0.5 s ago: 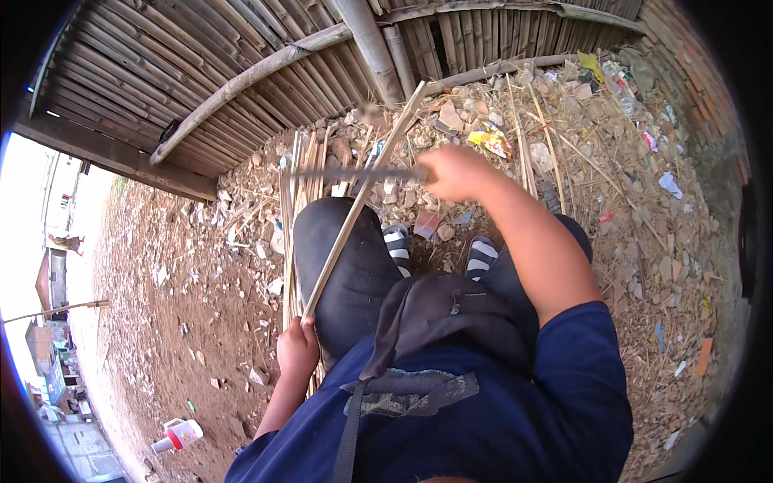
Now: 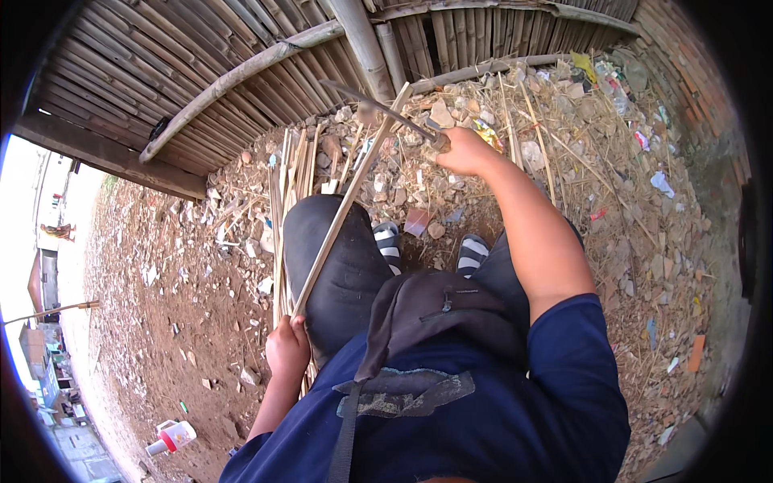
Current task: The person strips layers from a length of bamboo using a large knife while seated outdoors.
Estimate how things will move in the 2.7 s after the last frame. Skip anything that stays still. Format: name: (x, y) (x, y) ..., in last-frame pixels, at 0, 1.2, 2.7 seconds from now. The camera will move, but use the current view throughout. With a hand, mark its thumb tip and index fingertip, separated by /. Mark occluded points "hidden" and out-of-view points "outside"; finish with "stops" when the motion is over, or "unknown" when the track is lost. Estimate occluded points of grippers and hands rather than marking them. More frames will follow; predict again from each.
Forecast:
large knife: (390, 114) (406, 129) (381, 131)
left hand: (297, 318)/(294, 331) (296, 313)/(289, 321) (290, 315)/(282, 320)

